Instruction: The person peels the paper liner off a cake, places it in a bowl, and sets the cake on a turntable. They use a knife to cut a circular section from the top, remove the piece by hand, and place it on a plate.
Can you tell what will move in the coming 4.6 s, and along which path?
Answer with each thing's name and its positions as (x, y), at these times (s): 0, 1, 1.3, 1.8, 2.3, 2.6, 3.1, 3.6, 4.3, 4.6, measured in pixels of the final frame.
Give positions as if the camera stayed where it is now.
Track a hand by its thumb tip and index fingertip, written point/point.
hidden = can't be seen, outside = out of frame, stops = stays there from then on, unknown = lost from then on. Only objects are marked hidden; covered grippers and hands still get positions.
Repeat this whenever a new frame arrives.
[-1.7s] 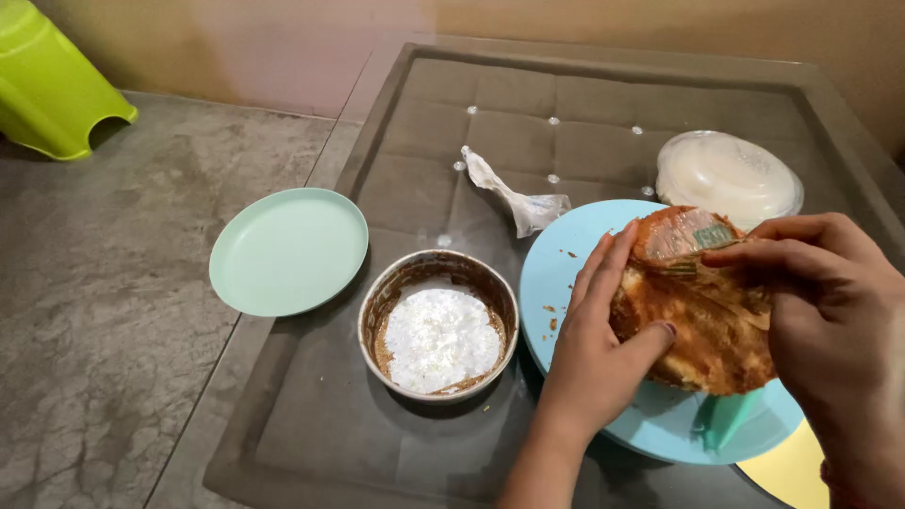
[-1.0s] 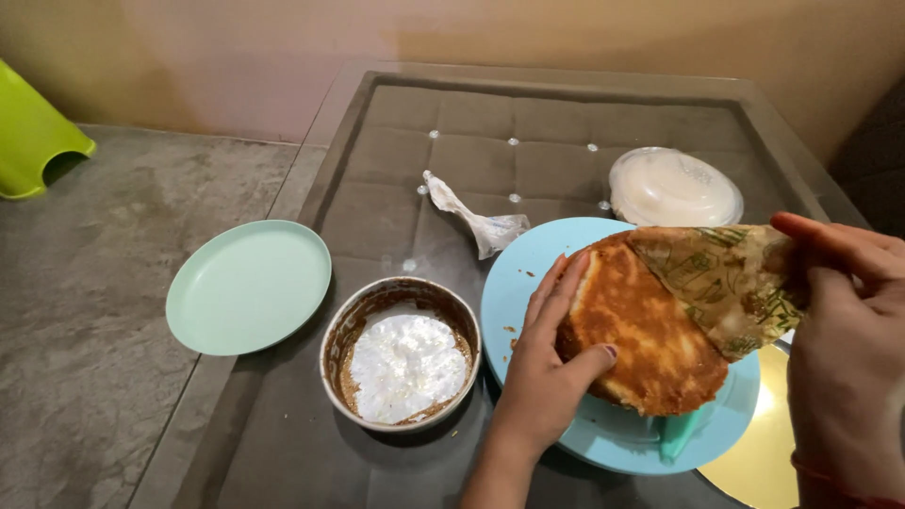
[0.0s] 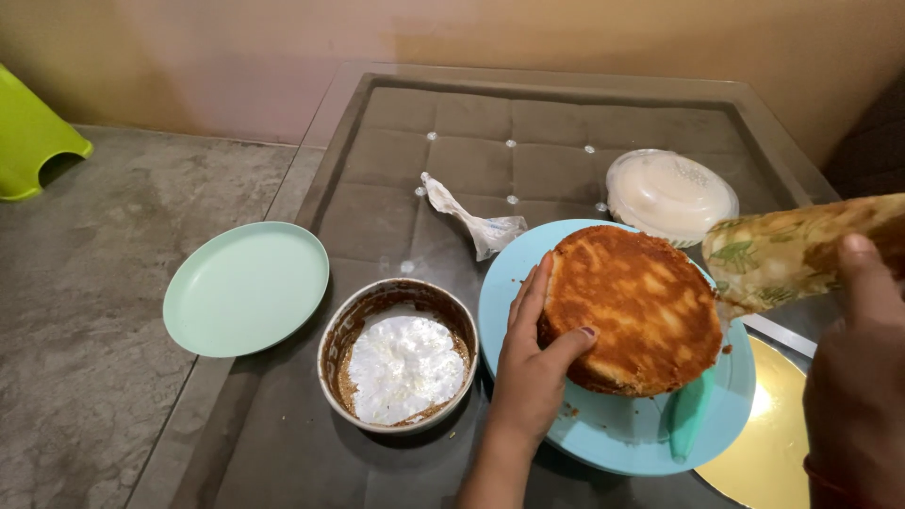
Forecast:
round sponge cake: (631, 311) (622, 308) (621, 300) (621, 300) (613, 309) (625, 304) (652, 276) (629, 296) (616, 309) (617, 313)
printed paper cake liner: (792, 254) (647, 221) (505, 261) (447, 325) (393, 385) stops
left hand: (587, 335)/(548, 253) (594, 323)/(534, 248) (519, 295)/(481, 244) (362, 321)/(369, 296) (525, 291)/(490, 269) (572, 297)/(525, 298) (593, 308)/(552, 254) (542, 338)/(564, 269) (545, 337)/(523, 266) (554, 293)/(530, 277)
right hand: (857, 245)/(831, 227) (636, 297)/(680, 176) (530, 363)/(531, 243) (495, 338)/(482, 298) (634, 279)/(670, 235) (669, 283)/(672, 282) (711, 273)/(698, 234) (656, 310)/(705, 250) (687, 332)/(686, 228) (703, 321)/(681, 293)

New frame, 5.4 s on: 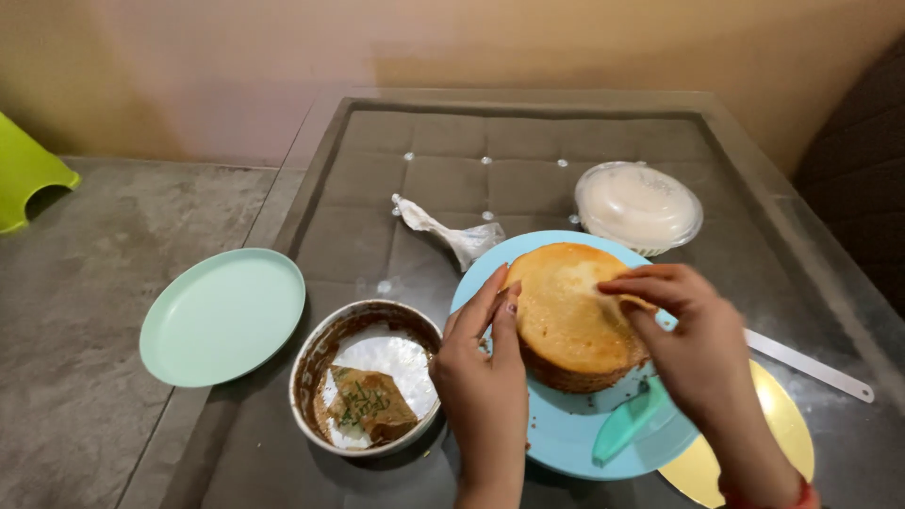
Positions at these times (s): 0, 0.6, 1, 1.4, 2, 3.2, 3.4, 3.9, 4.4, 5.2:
round sponge cake: (577, 315) (590, 313) (588, 313) (585, 310) (562, 315) (584, 309) (586, 308) (583, 302) stops
knife with teal handle: (651, 397) (651, 397) (651, 397) (651, 397) (651, 397) (652, 380) (653, 381) (656, 381) (664, 341) (671, 347)
left hand: (505, 304)/(499, 270) (546, 323)/(531, 270) (503, 318)/(485, 278) (473, 310)/(469, 272) (497, 316)/(475, 283) (617, 374)/(539, 271) (619, 370)/(541, 272) (622, 358)/(537, 273) (621, 350)/(533, 266) (578, 324)/(535, 273)
right hand: (626, 307)/(607, 282) (642, 303)/(652, 277) (647, 315)/(642, 283) (575, 360)/(566, 296) (560, 339)/(565, 295) (659, 351)/(709, 328) (659, 354)/(708, 331) (648, 357)/(685, 303) (687, 303)/(709, 273) (664, 301)/(673, 255)

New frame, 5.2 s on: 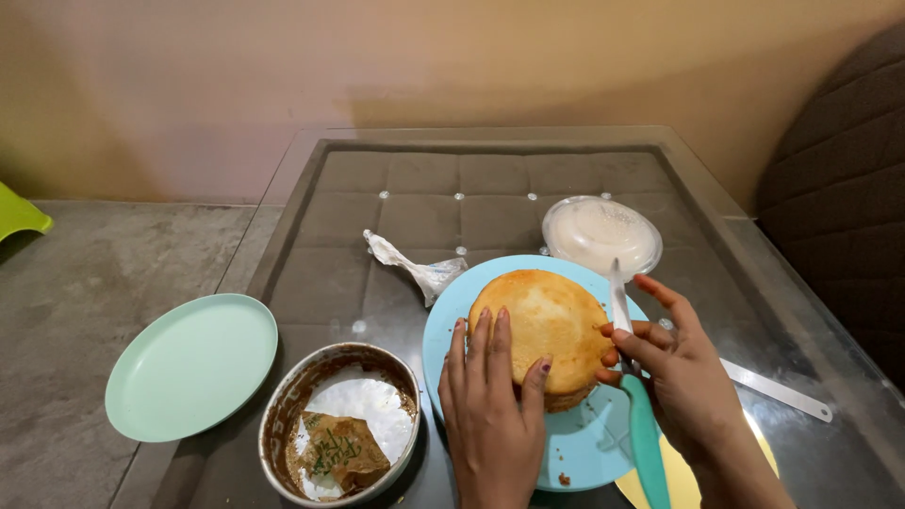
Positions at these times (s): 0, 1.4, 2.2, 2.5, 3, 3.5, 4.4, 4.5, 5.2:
knife with teal handle: (632, 379) (611, 366) (599, 365) (599, 368) (607, 370) (616, 365) (622, 375) (618, 373) (626, 366)
left hand: (540, 362)/(498, 313) (551, 304)/(523, 267) (556, 318)/(522, 282) (555, 318)/(523, 282) (552, 318)/(523, 281) (554, 316)/(523, 277) (536, 329)/(505, 285) (539, 329)/(508, 284) (462, 280)/(459, 264)
right hand: (623, 335)/(631, 288) (618, 371)/(605, 335) (608, 379)/(597, 348) (605, 382)/(594, 350) (617, 383)/(606, 352) (633, 391)/(609, 354) (636, 382)/(613, 353) (632, 384)/(611, 353) (638, 377)/(629, 345)

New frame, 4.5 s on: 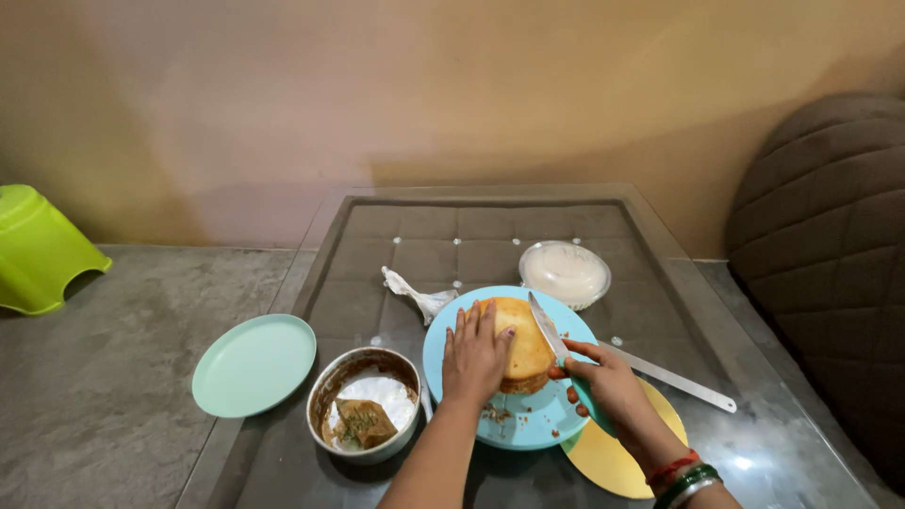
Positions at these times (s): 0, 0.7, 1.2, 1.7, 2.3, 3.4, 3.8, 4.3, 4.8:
knife with teal handle: (568, 365) (578, 362) (579, 374) (573, 367) (566, 369) (567, 365) (573, 371) (573, 372) (581, 384)
left hand: (510, 330)/(490, 301) (458, 297)/(457, 290) (530, 332)/(505, 296) stops
right hand: (570, 364)/(560, 348) (578, 363)/(576, 345) (578, 376)/(578, 356) (570, 368)/(568, 346) (568, 370)/(564, 348) (570, 369)/(565, 347) (574, 374)/(569, 352) (577, 378)/(569, 356) (582, 386)/(572, 362)

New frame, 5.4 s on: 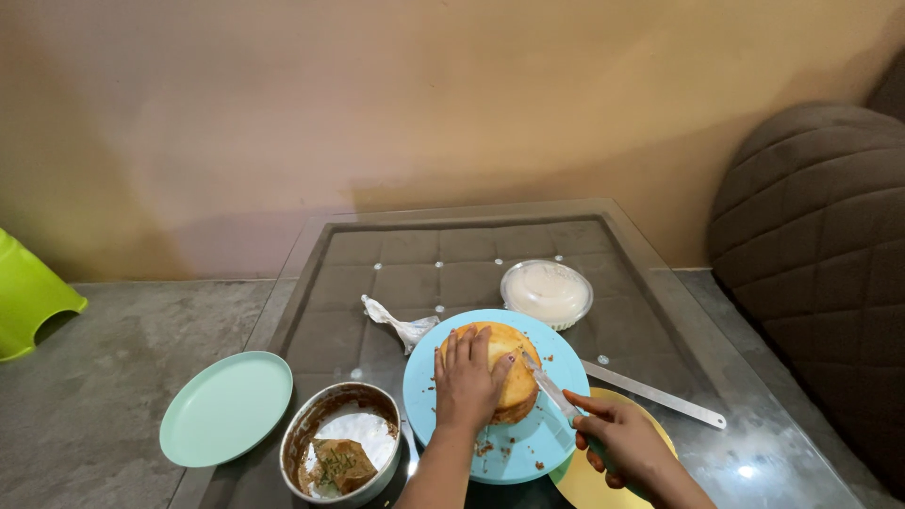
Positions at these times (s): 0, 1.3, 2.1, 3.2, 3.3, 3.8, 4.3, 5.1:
knife with teal handle: (574, 417) (581, 432) (560, 430) (565, 422) (567, 422) (571, 431) (567, 435) (563, 437)
left hand: (508, 358)/(485, 328) (509, 356)/(483, 328) (510, 352)/(479, 326) (494, 371)/(463, 339) stops
right hand: (580, 424)/(566, 397) (585, 438)/(569, 411) (563, 438)/(550, 408) (564, 422)/(555, 407) (569, 423)/(560, 411) (574, 431)/(565, 416) (572, 443)/(561, 422) (565, 441)/(552, 417)

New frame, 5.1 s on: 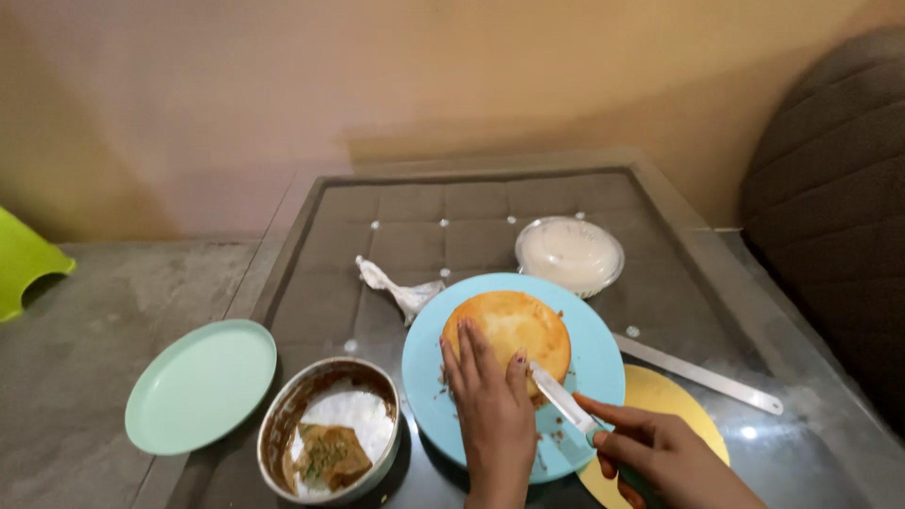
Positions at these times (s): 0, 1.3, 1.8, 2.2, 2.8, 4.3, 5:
knife with teal handle: (594, 431) (599, 438) (583, 430) (591, 431) (587, 415) (567, 417) (576, 421)
left hand: (518, 356)/(469, 322) (520, 362)/(463, 332) (525, 371)/(464, 337) (522, 373)/(465, 340) (525, 400)/(466, 324) (530, 400)/(470, 331) (515, 376)/(457, 321)
right hand: (597, 437)/(579, 406) (600, 445)/(580, 412) (591, 438)/(571, 401) (590, 433)/(573, 402) (586, 422)/(573, 388) (569, 426)/(560, 389) (575, 423)/(568, 393)

